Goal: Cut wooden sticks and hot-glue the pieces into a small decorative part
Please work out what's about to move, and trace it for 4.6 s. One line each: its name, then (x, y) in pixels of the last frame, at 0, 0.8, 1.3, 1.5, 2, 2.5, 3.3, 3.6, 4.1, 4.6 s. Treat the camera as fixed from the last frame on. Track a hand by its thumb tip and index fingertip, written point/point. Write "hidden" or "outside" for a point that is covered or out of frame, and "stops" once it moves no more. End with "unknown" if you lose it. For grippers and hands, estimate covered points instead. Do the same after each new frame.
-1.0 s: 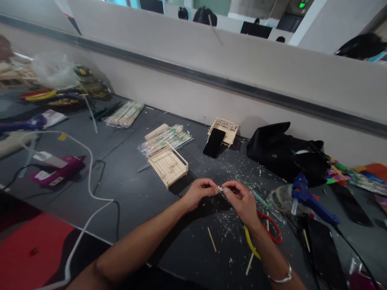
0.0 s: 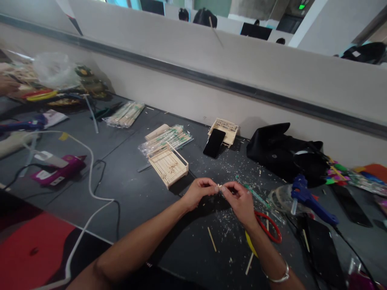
left hand: (223, 189)/(217, 190) (222, 191)/(216, 189) (224, 189)/(219, 187) (224, 189)/(218, 189) (225, 196)/(220, 194) (225, 194)/(220, 194) (222, 190)/(217, 189) (222, 188)/(218, 187) (221, 186)/(219, 189) (221, 187)/(219, 178)

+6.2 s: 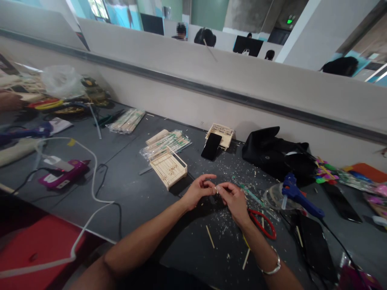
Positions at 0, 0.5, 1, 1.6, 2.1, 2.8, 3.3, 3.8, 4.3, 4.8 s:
left hand: (219, 192)/(216, 179) (218, 189)/(215, 177) (219, 190)/(217, 178) (215, 182)/(215, 175) (216, 185)/(215, 179) (216, 186)/(214, 179) (217, 187)/(215, 180) (218, 188)/(215, 180) (219, 188)/(215, 180) (217, 186)/(213, 178)

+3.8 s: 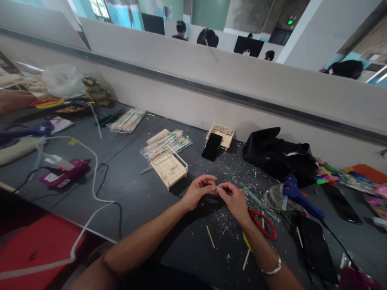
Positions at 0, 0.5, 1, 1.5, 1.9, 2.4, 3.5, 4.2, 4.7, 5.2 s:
right hand: (218, 187)/(216, 190) (218, 187)/(216, 191) (221, 184)/(216, 183) (218, 186)/(216, 189) (219, 184)/(217, 189) (218, 185)/(217, 191) (220, 184)/(219, 188) (270, 189)/(266, 186) (262, 197)/(260, 192) (221, 191)/(219, 193)

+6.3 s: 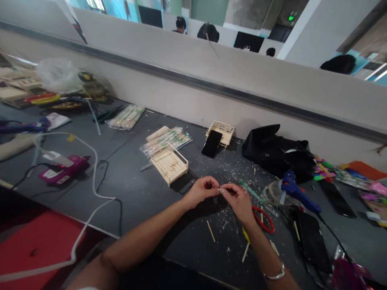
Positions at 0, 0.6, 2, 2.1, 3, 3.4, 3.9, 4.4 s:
small wooden flower ornament: (219, 189) (219, 191) (219, 184) (218, 184) (214, 178) (215, 180) stops
blue hot glue gun: (295, 191) (295, 191) (295, 191) (295, 191) (298, 196) (239, 197) stops
left hand: (224, 192)/(218, 188) (225, 194)/(217, 190) (222, 188)/(216, 186) (222, 188)/(216, 185) (216, 181)/(210, 179) (217, 182)/(211, 178) stops
right hand: (221, 188)/(219, 190) (220, 189)/(220, 192) (222, 187)/(219, 187) (230, 187)/(227, 185) (282, 194)/(281, 192) (233, 197)/(233, 200) (231, 197)/(232, 204) (231, 196)/(232, 204)

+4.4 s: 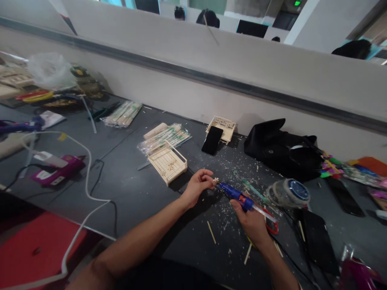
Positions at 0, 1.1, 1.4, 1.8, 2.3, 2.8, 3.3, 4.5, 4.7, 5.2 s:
blue hot glue gun: (239, 197) (239, 197) (243, 196) (241, 196) (239, 197) (240, 197) (241, 196) (299, 193) (307, 192) (305, 192)
left hand: (216, 184)/(212, 175) (217, 184)/(212, 175) (217, 183)/(211, 172) (212, 183)/(216, 171) (210, 182)/(218, 170) (210, 181)/(217, 168) (211, 182)/(217, 168) (217, 180)/(211, 168) stops

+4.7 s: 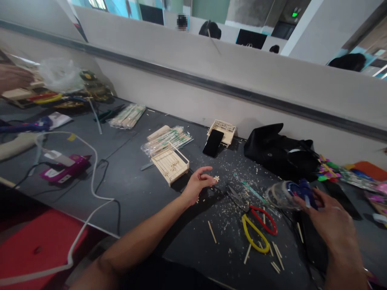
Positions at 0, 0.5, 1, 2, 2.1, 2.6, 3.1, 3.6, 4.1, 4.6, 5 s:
small wooden flower ornament: (216, 178) (216, 178) (218, 180) (215, 216) (215, 222) (216, 225) (213, 222) (211, 208) (203, 202) (168, 164) hidden
left hand: (217, 181)/(212, 170) (215, 181)/(212, 169) (220, 183)/(214, 169) (216, 218)/(218, 195) (216, 225)/(221, 204) (219, 228)/(224, 207) (215, 227)/(219, 201) (214, 212)/(213, 192) (204, 205)/(201, 190) (169, 166)/(167, 158) (178, 165)/(175, 158)
right hand: (295, 191)/(302, 189) (295, 191)/(310, 180) (298, 221)/(294, 215) (220, 205)/(209, 183) (214, 205)/(205, 192) (220, 204)/(217, 204) (229, 193)/(230, 207) (213, 210)/(209, 201) (213, 203)/(215, 211) (220, 198)/(218, 203) (219, 199)/(216, 203)

